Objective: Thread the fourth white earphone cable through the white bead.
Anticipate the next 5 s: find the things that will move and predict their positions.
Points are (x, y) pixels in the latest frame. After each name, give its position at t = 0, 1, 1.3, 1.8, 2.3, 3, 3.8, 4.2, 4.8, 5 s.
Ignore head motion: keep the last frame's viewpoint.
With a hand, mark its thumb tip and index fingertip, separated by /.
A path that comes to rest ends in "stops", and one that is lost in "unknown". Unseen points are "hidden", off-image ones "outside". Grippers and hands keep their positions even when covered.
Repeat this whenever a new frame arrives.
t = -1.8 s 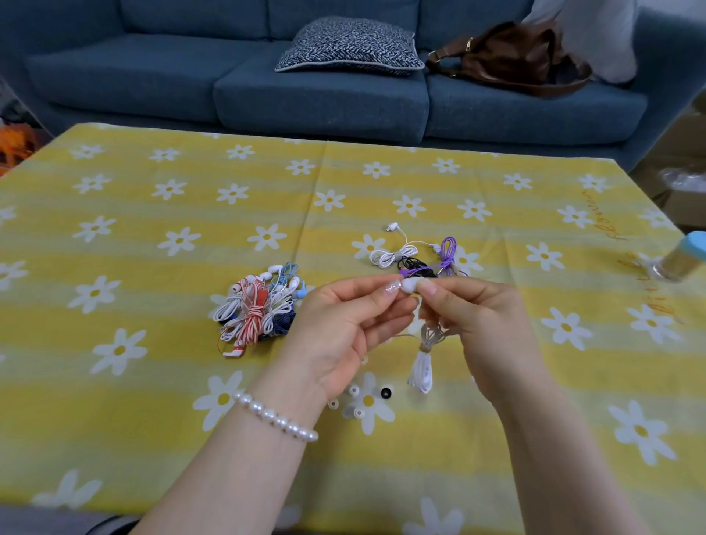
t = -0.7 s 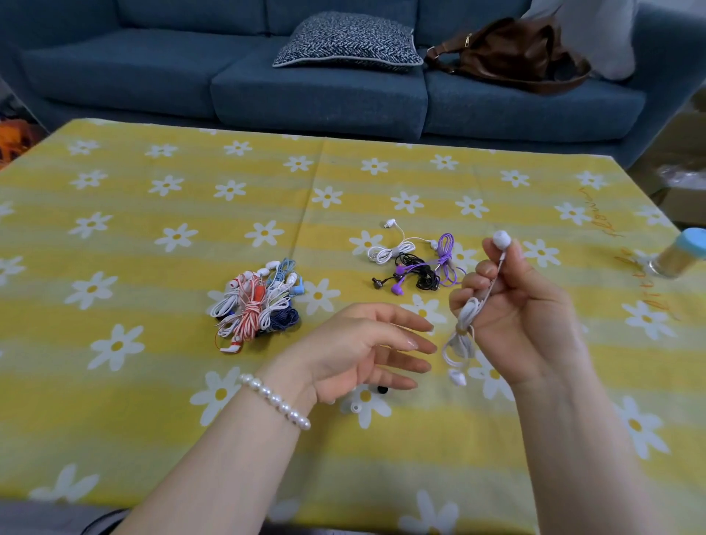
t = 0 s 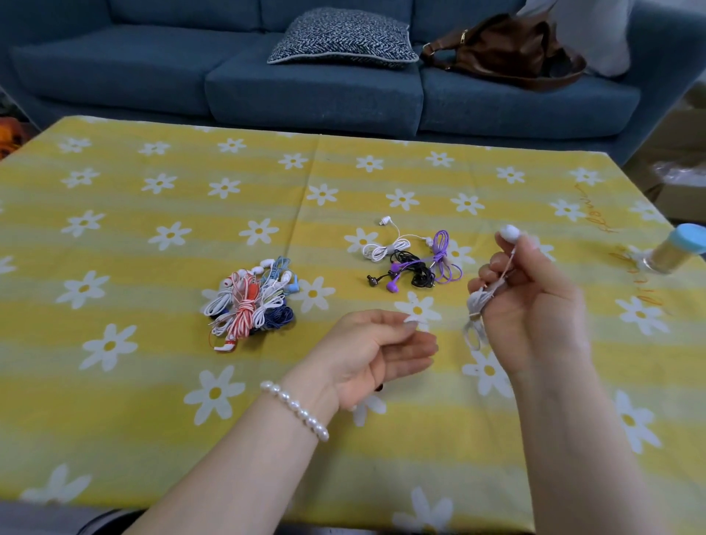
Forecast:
white bundled earphones: (480, 307) (418, 335) (404, 325) (422, 320) (418, 330) (404, 338) (406, 329) (408, 321) (417, 322) (402, 321)
white bead-like ear tip: (343, 383) (343, 383) (343, 383) (344, 387) (375, 272) (381, 275) (393, 274) (398, 272) (401, 271) (397, 265)
left hand: (422, 330)/(421, 322) (401, 302)/(400, 295) (380, 305)/(379, 300) (347, 380)/(350, 371) (381, 285)/(390, 269) (385, 277)/(393, 277) (393, 279)/(413, 277) (394, 271)/(421, 270) (397, 277)/(421, 272) (390, 274)/(406, 268)
right hand: (514, 237)/(497, 233) (392, 301)/(392, 291) (415, 274)/(415, 269) (438, 264)/(439, 258) (438, 266)/(425, 251) (393, 279)/(390, 268) (407, 271)/(407, 265) (410, 274)/(403, 266) (414, 270)/(408, 258) (412, 267)/(402, 260)

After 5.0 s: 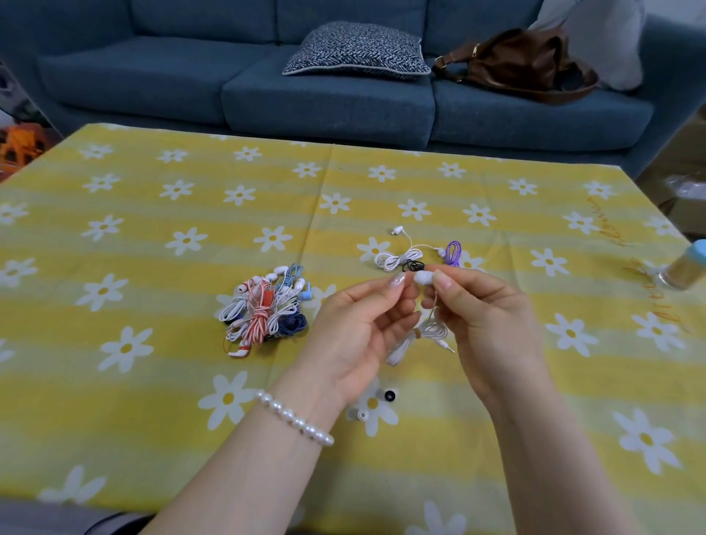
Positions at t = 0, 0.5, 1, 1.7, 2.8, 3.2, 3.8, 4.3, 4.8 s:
white bundled earphones: (419, 332) (402, 349) (414, 354) (416, 358) (408, 347) (393, 308) (294, 241) (298, 279) (285, 293)
white bead-like ear tip: (419, 278) (411, 285) (410, 288) (412, 290) (410, 286) (406, 265) hidden hidden hidden
left hand: (407, 285)/(423, 279) (410, 290)/(419, 288) (409, 290)/(417, 293) (412, 291)/(425, 294) (432, 317)/(429, 297) (420, 337)/(412, 298) (320, 250)/(301, 224) (297, 279)/(297, 274) (352, 315)/(361, 306)
right hand: (430, 279)/(420, 271) (426, 284)/(402, 279) (419, 289)/(403, 278) (424, 290)/(408, 280) (425, 291)/(427, 287) (430, 274)/(429, 267) (433, 282)/(425, 277) (449, 301)/(438, 300) (405, 321)/(398, 292)

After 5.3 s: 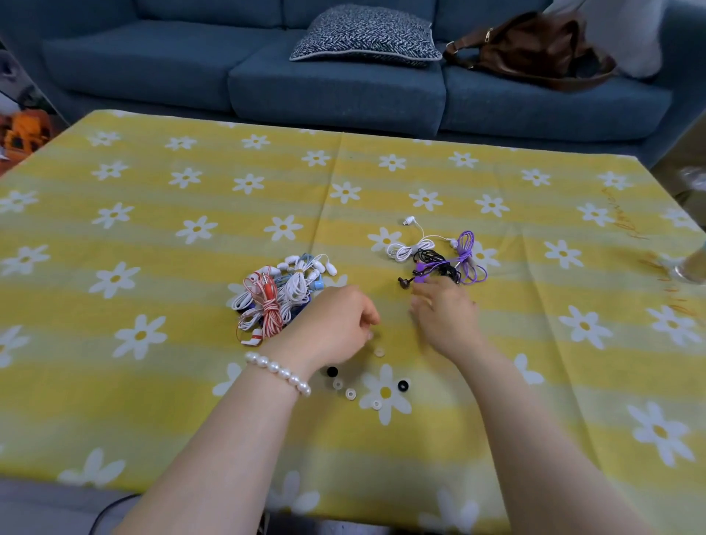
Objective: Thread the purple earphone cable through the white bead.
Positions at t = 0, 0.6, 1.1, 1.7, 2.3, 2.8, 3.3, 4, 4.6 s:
purple bundled earphones: (464, 258) (462, 259) (460, 256) (450, 248) (490, 213) (470, 259) (435, 345) (531, 366) (531, 312)
black bundled earphones: (431, 267) (425, 280) (431, 277) (447, 272) stops
translucent white bead-like ear tip: (379, 351) (381, 351) (381, 347) (385, 327) hidden hidden hidden hidden hidden
left hand: (370, 327)/(380, 315) (376, 363)/(388, 351) (382, 337)/(385, 340) (387, 319)/(392, 320) (410, 287)/(422, 282) (418, 295)/(424, 300) (429, 283)/(431, 283) (443, 267)/(451, 279) (432, 272)/(444, 264)
right hand: (413, 294)/(411, 285) (438, 294)/(428, 273) (440, 288)/(442, 267) (453, 252)/(444, 250) (478, 236)/(483, 197) (463, 271)/(464, 242) (487, 293)/(491, 277) (442, 302)/(442, 280) (485, 273)/(490, 266)

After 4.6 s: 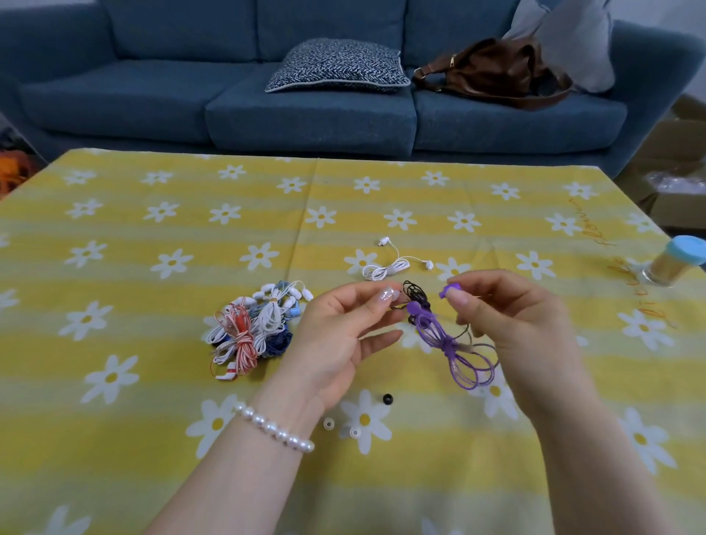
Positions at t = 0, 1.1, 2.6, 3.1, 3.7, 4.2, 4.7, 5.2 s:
purple bundled earphones: (450, 346) (430, 366) (418, 366) (412, 362) (419, 373) (423, 365) (425, 375) (426, 370)
left hand: (396, 296)/(406, 288) (410, 316)/(423, 300) (406, 313)/(411, 297) (403, 310)/(407, 295) (407, 315)/(419, 307) (415, 318)/(428, 305) (415, 322)/(425, 309) (415, 314)/(428, 305)
right hand: (445, 295)/(448, 288) (427, 304)/(423, 290) (416, 300)/(415, 289) (418, 304)/(416, 291) (421, 308)/(408, 299) (437, 306)/(420, 299) (425, 311)/(413, 303) (431, 307)/(418, 302)

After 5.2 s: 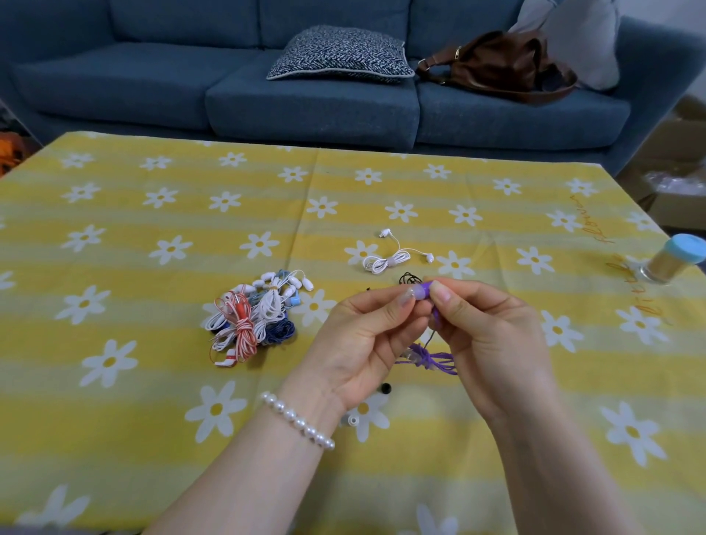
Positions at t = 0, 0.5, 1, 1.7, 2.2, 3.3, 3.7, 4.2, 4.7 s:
purple bundled earphones: (428, 357) (432, 367) (430, 358) (431, 370) (423, 371) (451, 338) (419, 356) (415, 388) (393, 355)
translucent white bead-like ear tip: (418, 291) (417, 299) (418, 295) (418, 295) (422, 293) (475, 290) (458, 334) (442, 348) (421, 366)
left hand: (419, 302)/(431, 294) (418, 309)/(434, 301) (416, 303)/(432, 298) (415, 301)/(431, 296) (423, 304)/(433, 299) (400, 317)/(401, 326) (400, 328)/(415, 312) (410, 324)/(419, 310) (353, 319)/(359, 312)
right hand: (434, 296)/(422, 290) (422, 298)/(421, 291) (433, 299)/(420, 291) (432, 298)/(421, 291) (431, 300)/(424, 293) (486, 289)/(477, 289) (466, 333)/(459, 336) (417, 308)/(412, 296) (424, 287)/(433, 286)

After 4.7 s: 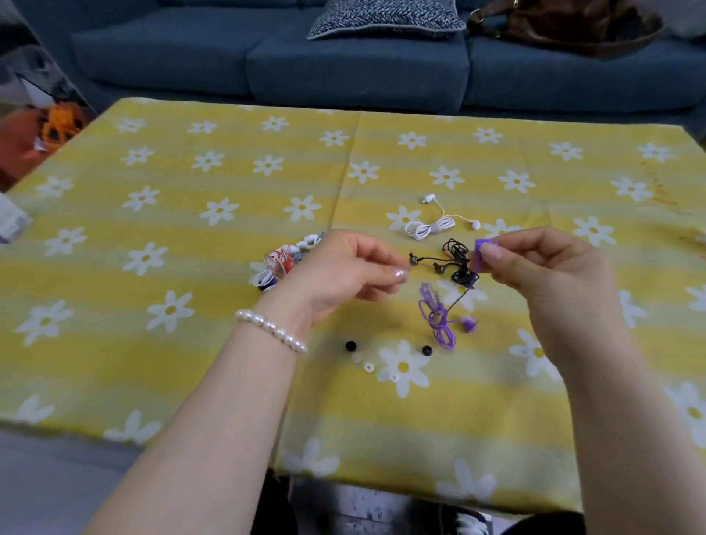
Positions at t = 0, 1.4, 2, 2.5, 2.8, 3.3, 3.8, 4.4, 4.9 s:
purple bundled earphones: (441, 313) (478, 328) (492, 340) (495, 344) (502, 316) (508, 316) (497, 322) stops
translucent white bead-like ear tip: (356, 357) (479, 239) (481, 251) (478, 249) (482, 251) (492, 257) (491, 257) (492, 248) (495, 244)
left hand: (399, 278)/(407, 270) (467, 250)/(484, 235) (476, 261)/(494, 247) (475, 253)/(497, 240) (478, 262)/(489, 250) (486, 268)/(501, 262) (483, 267)/(499, 261) (488, 263)/(499, 256) (490, 258)/(507, 251)
right hand: (479, 246)/(489, 244) (515, 258)/(497, 240) (491, 263)/(503, 249) (487, 283)/(495, 264) (525, 247)/(504, 248) (510, 256)/(497, 252) (502, 255)/(502, 251) (500, 242)/(504, 241) (504, 242)/(499, 243)

